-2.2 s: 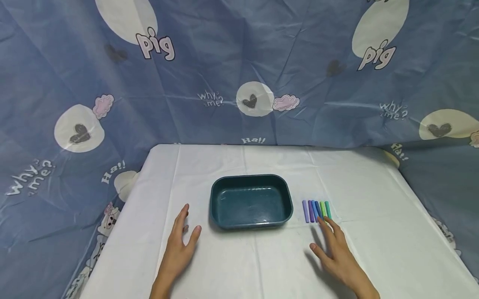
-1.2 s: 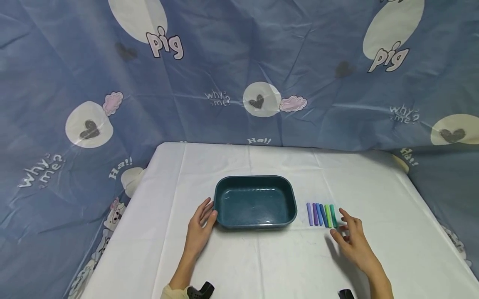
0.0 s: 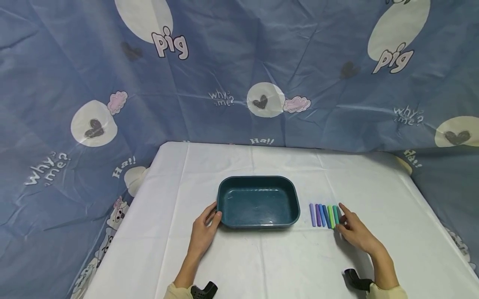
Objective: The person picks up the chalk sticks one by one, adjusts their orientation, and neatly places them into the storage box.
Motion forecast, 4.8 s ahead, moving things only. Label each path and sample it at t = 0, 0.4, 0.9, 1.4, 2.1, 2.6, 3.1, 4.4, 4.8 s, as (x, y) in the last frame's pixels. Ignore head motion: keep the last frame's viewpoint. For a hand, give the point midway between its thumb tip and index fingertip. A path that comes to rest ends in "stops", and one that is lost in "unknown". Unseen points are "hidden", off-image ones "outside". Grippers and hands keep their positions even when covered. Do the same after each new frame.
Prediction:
teal chalk stick: (336, 216) (335, 215) (336, 215) (337, 214) (339, 214) (341, 212) (342, 206) (332, 201) (329, 200)
right hand: (332, 215) (331, 215) (330, 213) (331, 212) (336, 212) (337, 209) (339, 203) (329, 198) (325, 196)

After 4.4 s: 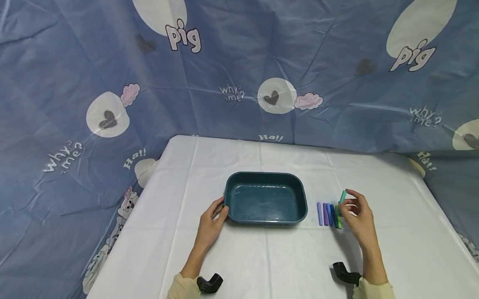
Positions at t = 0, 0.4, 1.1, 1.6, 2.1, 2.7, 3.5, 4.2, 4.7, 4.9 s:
teal chalk stick: (341, 201) (338, 200) (334, 196) (331, 195) (329, 197) (323, 197) (313, 196) (310, 195) (306, 194) (301, 194)
right hand: (338, 198) (335, 196) (330, 192) (327, 192) (326, 192) (319, 192) (309, 191) (306, 190) (302, 189) (298, 189)

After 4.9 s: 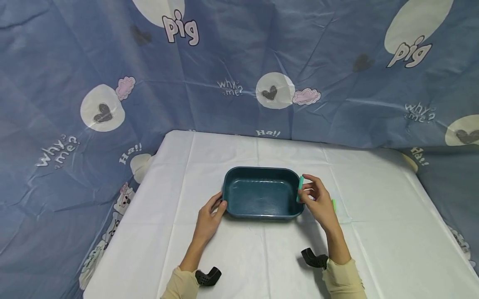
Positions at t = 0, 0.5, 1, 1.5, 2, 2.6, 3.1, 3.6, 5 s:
teal chalk stick: (299, 189) (294, 189) (284, 189) (270, 187) (258, 189) (248, 192) (242, 194) stops
right hand: (295, 184) (289, 183) (278, 183) (264, 181) (253, 183) (242, 187) (234, 190) (232, 191) (240, 189)

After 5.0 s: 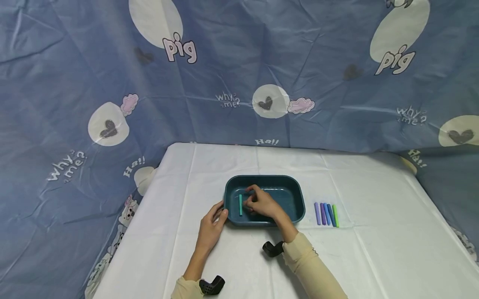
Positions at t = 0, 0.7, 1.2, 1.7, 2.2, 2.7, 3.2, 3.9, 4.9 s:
right hand: (240, 196) (253, 192) (264, 189) (267, 188) (269, 187) (272, 184) (278, 182) (286, 180) (299, 182)

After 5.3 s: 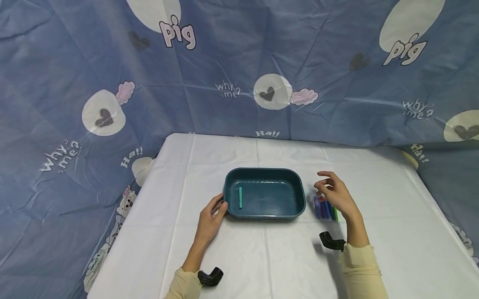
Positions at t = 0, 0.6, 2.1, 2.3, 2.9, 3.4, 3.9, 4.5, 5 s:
lime green chalk stick: (335, 213) (335, 213) (335, 213) (335, 209) (335, 208) (336, 205) (335, 200) (333, 199) (331, 199)
right hand: (310, 178) (324, 182) (330, 203) (329, 206) (328, 205) (330, 200) (330, 194) (327, 194) (326, 192)

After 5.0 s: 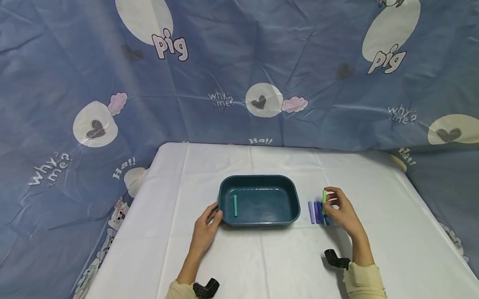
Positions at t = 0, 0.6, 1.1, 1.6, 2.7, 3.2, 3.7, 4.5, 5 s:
lime green chalk stick: (324, 203) (324, 200) (315, 197) (308, 195) (296, 194) (289, 193) (282, 194) (273, 195) (268, 196)
right hand: (319, 196) (320, 195) (311, 192) (303, 190) (291, 188) (284, 188) (276, 189) (267, 190) (262, 191)

